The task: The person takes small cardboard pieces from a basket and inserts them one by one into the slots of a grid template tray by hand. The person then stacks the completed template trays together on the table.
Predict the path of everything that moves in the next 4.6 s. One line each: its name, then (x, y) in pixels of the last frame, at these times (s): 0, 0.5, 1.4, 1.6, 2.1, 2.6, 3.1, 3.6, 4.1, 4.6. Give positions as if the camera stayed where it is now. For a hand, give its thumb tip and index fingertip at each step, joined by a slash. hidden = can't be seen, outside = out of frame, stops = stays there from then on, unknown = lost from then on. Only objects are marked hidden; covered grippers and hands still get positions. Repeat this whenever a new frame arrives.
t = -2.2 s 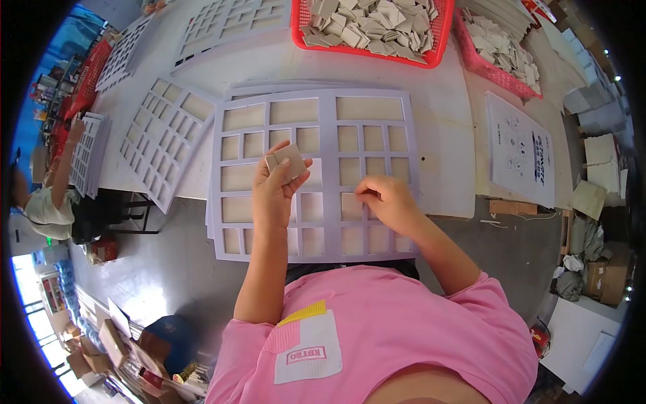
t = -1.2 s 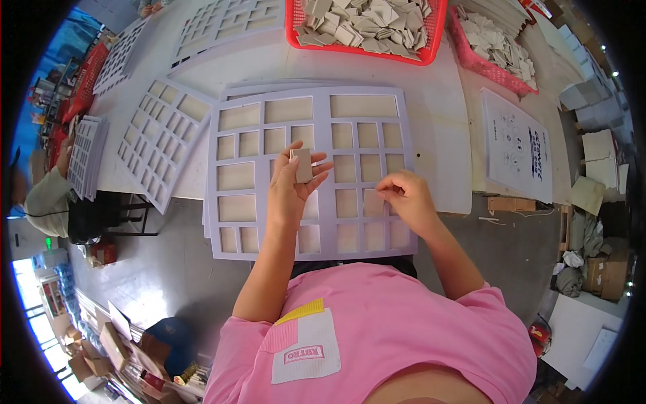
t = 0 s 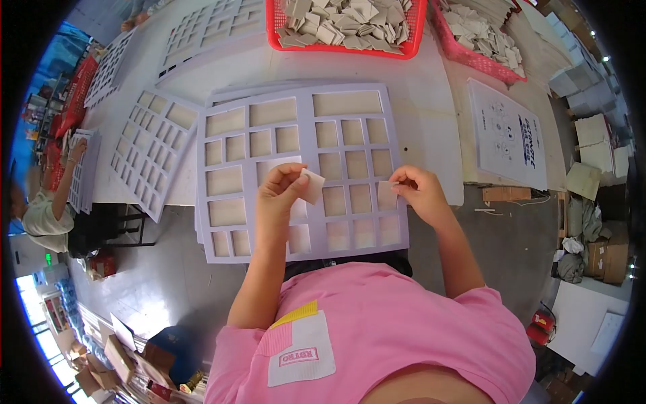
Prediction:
small bunch of cardboard pieces: (311, 186) (300, 195) (321, 231) stops
handful of cardboard pieces: hidden hidden hidden hidden hidden (398, 34) (386, 57) (332, 189) (274, 196) (320, 219)
small cardboard piece: (387, 195) (383, 196) (374, 199) stops
small cardboard piece: hidden hidden hidden hidden hidden hidden hidden (362, 183) (349, 234) (348, 233)
left hand: (303, 177)/(303, 165) (291, 188)/(288, 181) (312, 230)/(315, 225) (313, 228)/(316, 224) (315, 228)/(314, 217) (314, 225)/(313, 216) (313, 155)/(324, 146) (335, 181)/(343, 163) (270, 184)/(277, 165) (316, 214)/(329, 196)
right hand: (395, 189)/(394, 182) (390, 196)/(398, 168) (405, 155)/(415, 139) (410, 137)/(418, 125) (401, 64)/(405, 54) (388, 36)/(398, 30) (394, 68)/(405, 57) (372, 188)/(371, 177) (355, 226)/(352, 225) (351, 220)/(357, 209)

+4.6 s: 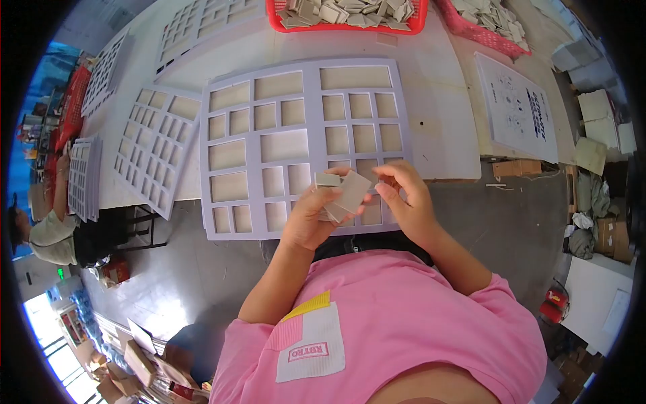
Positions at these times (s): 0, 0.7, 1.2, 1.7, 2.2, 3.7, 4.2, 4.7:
lavender grid tray: (156, 146) (156, 146) (156, 146) (153, 144) (127, 132) (321, 147) stops
handful of cardboard pieces: (343, 194) (306, 186) (208, 200) (178, 211) (149, 222) (372, 169) (370, 164) (357, 160)
left hand: (339, 188)/(350, 170) (310, 182)/(312, 155) (204, 189)/(200, 173) (156, 210)/(158, 215) (128, 209)/(139, 200) (384, 185)/(393, 146) (378, 168)/(384, 140) (365, 156)/(365, 135)
right hand: (375, 194)/(380, 182) (407, 201)/(404, 195) (404, 202)/(403, 194) (391, 161)/(393, 159) (231, 144)/(231, 110) (386, 163)/(389, 151) (497, 135)/(504, 131) (393, 149)/(396, 140)

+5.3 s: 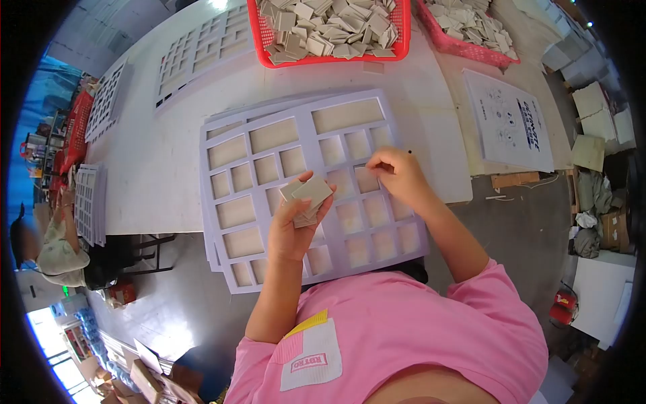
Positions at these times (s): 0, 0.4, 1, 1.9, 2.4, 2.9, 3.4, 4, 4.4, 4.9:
handful of cardboard pieces: (307, 198) (303, 197) (304, 202) (287, 203) (299, 196) (305, 200) (317, 194) (343, 199) (331, 200) (333, 201)
small cardboard piece: hidden hidden (335, 145) (326, 155) stops
small cardboard piece: hidden hidden hidden hidden (337, 151) (350, 151) stops
small cardboard piece: hidden hidden hidden hidden hidden hidden (324, 184) (353, 156) (379, 146) (376, 148)
left hand: (307, 200)/(309, 175) (301, 198)/(304, 173) (314, 196)/(307, 176) (285, 199)/(284, 180) (309, 188)/(306, 174) (300, 197)/(302, 174) (324, 195)/(316, 176) (329, 188)/(345, 178) (312, 185)/(335, 179) (320, 187)/(343, 190)
right hand: (374, 171)/(372, 167) (407, 172)/(414, 147) (344, 144)/(343, 135) (322, 144)/(327, 134) (345, 138)/(341, 133) (350, 140)/(346, 137) (337, 189)/(337, 177) (368, 149)/(370, 146) (387, 136)/(386, 132) (382, 143)/(382, 131)

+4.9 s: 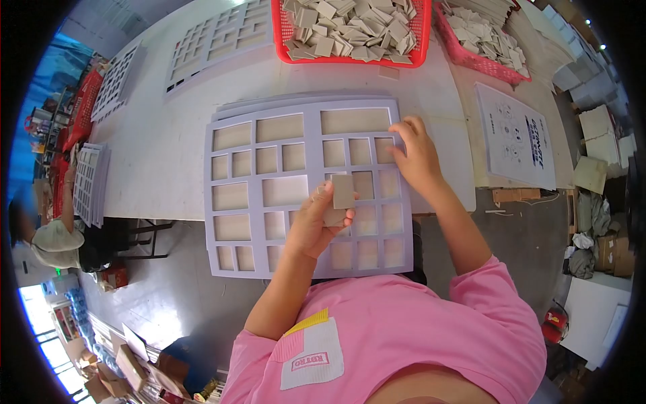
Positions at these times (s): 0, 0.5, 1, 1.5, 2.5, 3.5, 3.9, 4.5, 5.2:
handful of cardboard pieces: (339, 198) (333, 199) (326, 191) (279, 198) (255, 206) (347, 226) (332, 245) (316, 280) (329, 269)
small cardboard piece: hidden hidden hidden hidden hidden hidden (377, 209) (388, 206) (366, 221)
left hand: (327, 183)/(349, 188) (324, 186)/(336, 171) (329, 196)/(328, 167) (283, 192)/(279, 172) (258, 193)/(248, 176) (335, 211)/(354, 192) (323, 242)/(330, 217) (312, 284)/(305, 269) (317, 271)/(311, 262)
right hand: (391, 145)/(392, 134) (402, 163)/(399, 160) (394, 174)/(398, 166) (348, 170)/(347, 168) (349, 204)/(344, 201) (354, 221)/(356, 204) (392, 204)/(390, 197) (399, 199)/(398, 193) (371, 215)/(374, 211)

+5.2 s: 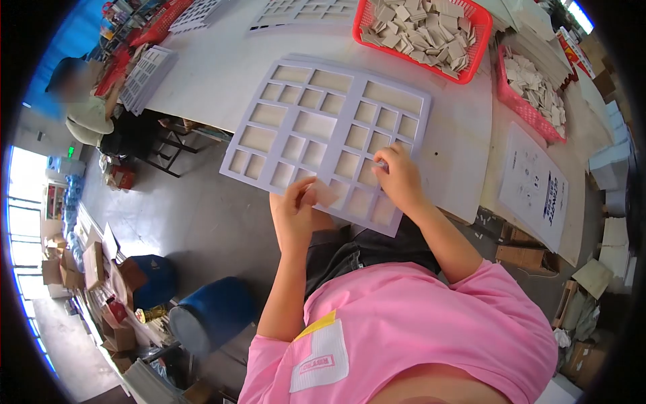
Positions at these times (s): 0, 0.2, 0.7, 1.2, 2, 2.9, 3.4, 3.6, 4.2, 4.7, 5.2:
handful of cardboard pieces: (322, 193) (337, 192) (337, 191) (338, 188) (338, 188) hidden hidden hidden hidden hidden hidden
small cardboard piece: hidden hidden hidden hidden hidden (380, 171) (395, 179) stops
small cardboard piece: hidden hidden hidden hidden hidden (374, 179) (346, 177) (347, 182) (353, 199) (353, 199) (359, 205)
left hand: (311, 191)/(310, 181) (327, 188)/(337, 175) (333, 194)/(338, 181) (324, 189)/(325, 177) (315, 184)/(316, 175) (372, 182)/(371, 158) (338, 172)/(336, 163) (338, 175)/(336, 168) (341, 195)/(343, 184) (341, 195)/(345, 183) (351, 197)/(358, 190)
right hand: (376, 168)/(380, 163) (402, 157)/(403, 152) (444, 131)/(444, 132) (445, 75)/(448, 66) (440, 98)/(441, 90) (389, 173)/(387, 172) (407, 170)/(405, 167) (403, 173)/(403, 169) (427, 85)/(428, 82) (414, 54)/(417, 53) (428, 70)/(427, 67)

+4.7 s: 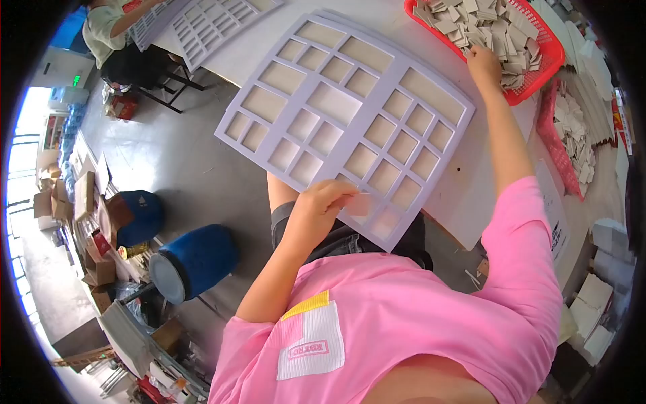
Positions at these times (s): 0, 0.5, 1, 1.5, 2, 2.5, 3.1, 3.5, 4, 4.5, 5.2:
stack of lavender grid trays: (348, 123) (348, 123) (348, 123) (348, 123) (352, 118) (367, 150) (437, 107) (438, 100) (434, 96) (419, 112) (429, 108)
lavender grid tray: (347, 126) (347, 126) (347, 126) (347, 126) (351, 121) (365, 159) (412, 151) (419, 136) (415, 131) (394, 149) (401, 148)
small cardboard piece: hidden (474, 85) (389, 225) (388, 225) hidden hidden hidden hidden hidden hidden hidden
left hand: (346, 200)/(354, 189) (357, 204)/(367, 198) (365, 200)/(368, 193) (264, 146)/(261, 136) (257, 66)/(263, 79) (245, 117)/(267, 128) (231, 82)/(267, 45) (242, 63)/(284, 43) (309, 114)/(307, 73) (295, 107)/(304, 82) (297, 118)/(307, 99)
right hand: (469, 52)/(472, 52) (489, 87)/(487, 82) (403, 218)/(404, 212) (411, 215)/(430, 199) (416, 186)/(428, 174) (456, 208)/(449, 195) (517, 241)/(520, 190) (507, 245)/(511, 196) (476, 226)/(491, 197) (469, 223)/(475, 221) (483, 234)/(498, 199)

